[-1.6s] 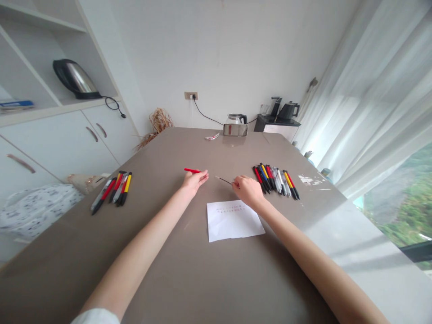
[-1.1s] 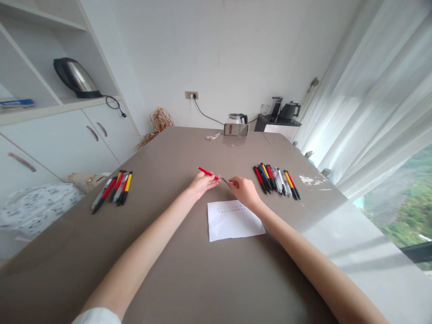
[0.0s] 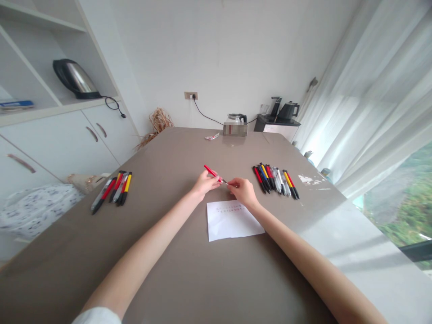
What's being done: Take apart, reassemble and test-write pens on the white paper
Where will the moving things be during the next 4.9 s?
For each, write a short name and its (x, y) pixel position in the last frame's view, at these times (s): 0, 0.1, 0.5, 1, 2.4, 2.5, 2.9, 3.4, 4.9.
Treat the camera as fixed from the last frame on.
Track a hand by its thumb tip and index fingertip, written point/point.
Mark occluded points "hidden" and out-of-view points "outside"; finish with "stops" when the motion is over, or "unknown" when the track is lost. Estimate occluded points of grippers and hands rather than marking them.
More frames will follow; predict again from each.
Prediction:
red pen barrel: (212, 173) (212, 173) (213, 175) (208, 172) (209, 193) (208, 191) (207, 189) (204, 187) (217, 180)
left hand: (221, 178)/(217, 175) (221, 178)/(216, 176) (222, 180)/(219, 178) (218, 176)/(214, 175) (220, 175)/(221, 176) (215, 176)/(218, 178) (203, 182)/(208, 187) (201, 187)/(201, 186) (214, 183)/(218, 182)
right hand: (229, 187)/(229, 186) (230, 188)/(230, 188) (226, 188)/(227, 185) (229, 188)/(228, 190) (248, 177)/(249, 178) (248, 177)/(249, 178) (247, 176)/(248, 178) (233, 184)/(234, 185) (229, 180)/(227, 180)

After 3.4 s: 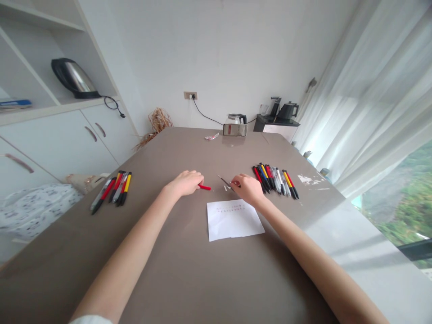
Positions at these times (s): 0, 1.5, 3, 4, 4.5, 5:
red pen barrel: (204, 187) (217, 180) (219, 180) (218, 173) (218, 180) (218, 182)
thin ink refill: (225, 182) (225, 182) (228, 187) (225, 184) (227, 189) (230, 190)
left hand: (201, 187)/(201, 186) (214, 183)/(218, 181) (222, 182)/(219, 187) (220, 175)/(221, 179) (221, 183)/(218, 183) (221, 188)/(220, 183)
right hand: (232, 183)/(234, 185) (229, 179)/(227, 179) (231, 177)/(229, 177) (234, 188)/(236, 192) (239, 190)/(237, 191) (242, 193)/(241, 193)

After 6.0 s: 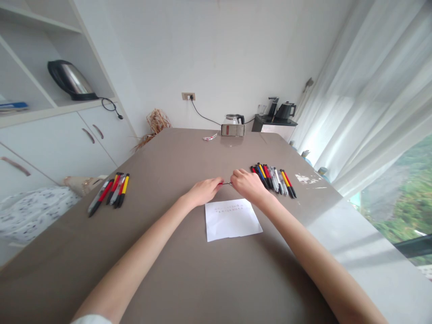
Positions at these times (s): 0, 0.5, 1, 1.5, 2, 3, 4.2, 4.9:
thin ink refill: (227, 184) (224, 174) (223, 176) (222, 178) (222, 180) (225, 181) (220, 179) (219, 179)
right hand: (236, 181)/(236, 182) (234, 185)/(236, 186) (231, 187)/(235, 185) (233, 184)/(236, 184) (237, 178)/(238, 179) (235, 179)/(235, 180) (245, 177)/(244, 176) (244, 177)/(242, 177)

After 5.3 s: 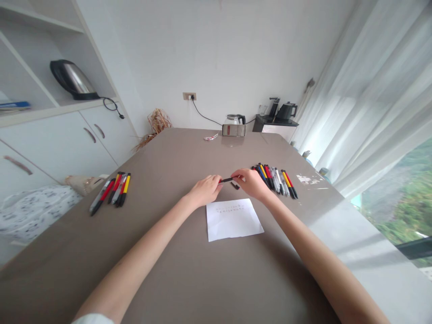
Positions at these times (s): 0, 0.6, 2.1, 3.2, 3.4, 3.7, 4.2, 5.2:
right hand: (236, 178)/(231, 179) (235, 180)/(233, 175) (234, 180)/(235, 186) (234, 180)/(233, 181) (235, 179)/(235, 184) (234, 178)/(237, 187) (234, 179)/(233, 183) (231, 177)/(236, 188)

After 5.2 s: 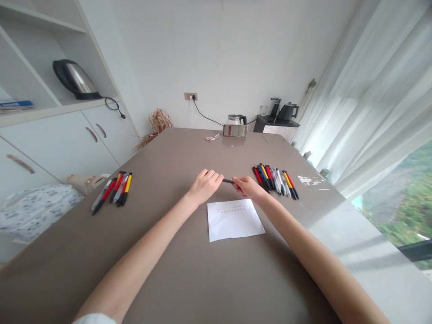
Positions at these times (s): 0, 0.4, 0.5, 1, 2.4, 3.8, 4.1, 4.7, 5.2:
red pen barrel: (222, 180) (218, 177) (216, 175) (215, 176) (219, 174) stops
black pen grip section: (228, 181) (226, 176) (225, 173) (208, 163) (203, 167) stops
black pen clicker cap: (236, 186) (236, 186) (236, 186) (236, 185) (235, 180) (236, 174) stops
left hand: (219, 181)/(220, 182) (220, 180)/(219, 179) (219, 178)/(218, 177) (215, 171)/(213, 169) (216, 171)/(211, 168) (215, 169)/(213, 168) stops
right hand: (232, 178)/(238, 188) (237, 176)/(238, 182) (237, 180)/(239, 179) (237, 186)/(237, 185) (236, 182)/(231, 179) (239, 177)/(236, 173) stops

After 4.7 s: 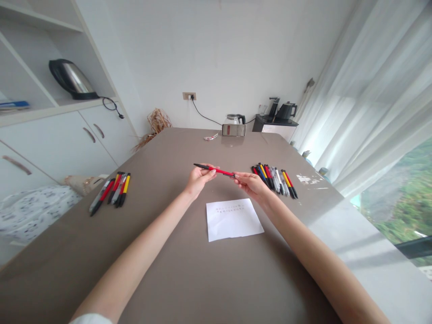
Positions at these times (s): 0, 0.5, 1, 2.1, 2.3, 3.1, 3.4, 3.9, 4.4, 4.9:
red pen barrel: (219, 171) (219, 171) (219, 171) (237, 175) (240, 175) (270, 195) (269, 196) (267, 195) (255, 200) (240, 199)
black pen grip section: (201, 167) (201, 167) (201, 167) (217, 171) (221, 171) (255, 196) (254, 199) (253, 200) (236, 204) (227, 207)
black pen clicker cap: (234, 176) (234, 176) (234, 175) (261, 181) (264, 180) (293, 195) (287, 191) (283, 189) (275, 195) (253, 189)
left hand: (215, 172)/(214, 168) (215, 172)/(214, 169) (214, 171)/(213, 168) (231, 176)/(234, 173) (233, 174)/(235, 169) (279, 274)/(258, 224) unknown
right hand: (237, 178)/(235, 174) (236, 177)/(234, 175) (236, 176)/(234, 174) (236, 167)/(233, 172) (241, 166)/(233, 168) (247, 195)/(250, 195) (247, 199)/(253, 201) (247, 197)/(253, 202) (227, 203)/(235, 206) (223, 206)/(228, 211)

